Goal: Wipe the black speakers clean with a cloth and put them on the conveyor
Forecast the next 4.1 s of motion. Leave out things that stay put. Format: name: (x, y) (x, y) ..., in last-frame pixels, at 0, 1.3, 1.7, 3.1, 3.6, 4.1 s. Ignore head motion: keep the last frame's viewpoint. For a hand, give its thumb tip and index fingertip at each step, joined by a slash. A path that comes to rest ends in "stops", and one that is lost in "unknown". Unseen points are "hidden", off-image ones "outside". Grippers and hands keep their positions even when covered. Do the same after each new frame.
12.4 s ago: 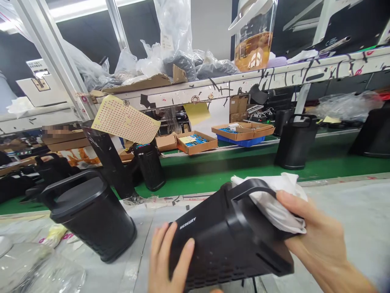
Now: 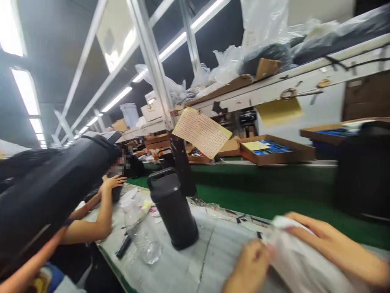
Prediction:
white cloth: (302, 260) (280, 235) (284, 231) hidden outside outside
black speaker with handle: (364, 175) (364, 175) (364, 175) hidden (318, 237) (337, 249)
left hand: (273, 244)/(278, 238) (254, 231)/(236, 210) (250, 229)/(240, 215) (255, 233)/(253, 232) (232, 223)/(246, 219) (234, 218)/(242, 216)
right hand: (292, 217)/(276, 230) (313, 235)/(281, 200) (311, 232)/(283, 201) unknown

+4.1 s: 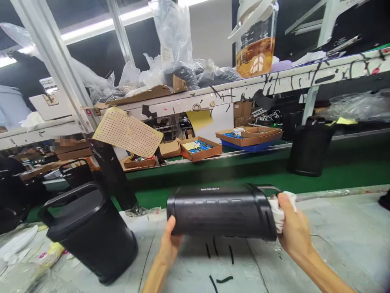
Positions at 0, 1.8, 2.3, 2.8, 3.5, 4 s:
white cloth: (282, 211) (302, 231) (302, 221) (238, 233) (312, 244) (304, 256)
black speaker with handle: (221, 212) (231, 232) (230, 236) (228, 239) (234, 242) (226, 241)
left hand: (168, 217)/(174, 212) (181, 234)/(182, 212) unknown
right hand: (279, 195)/(271, 205) (302, 226)/(309, 245) (314, 215)/(297, 213) (214, 265)/(207, 230) (306, 233)/(295, 237) (297, 244)/(292, 233)

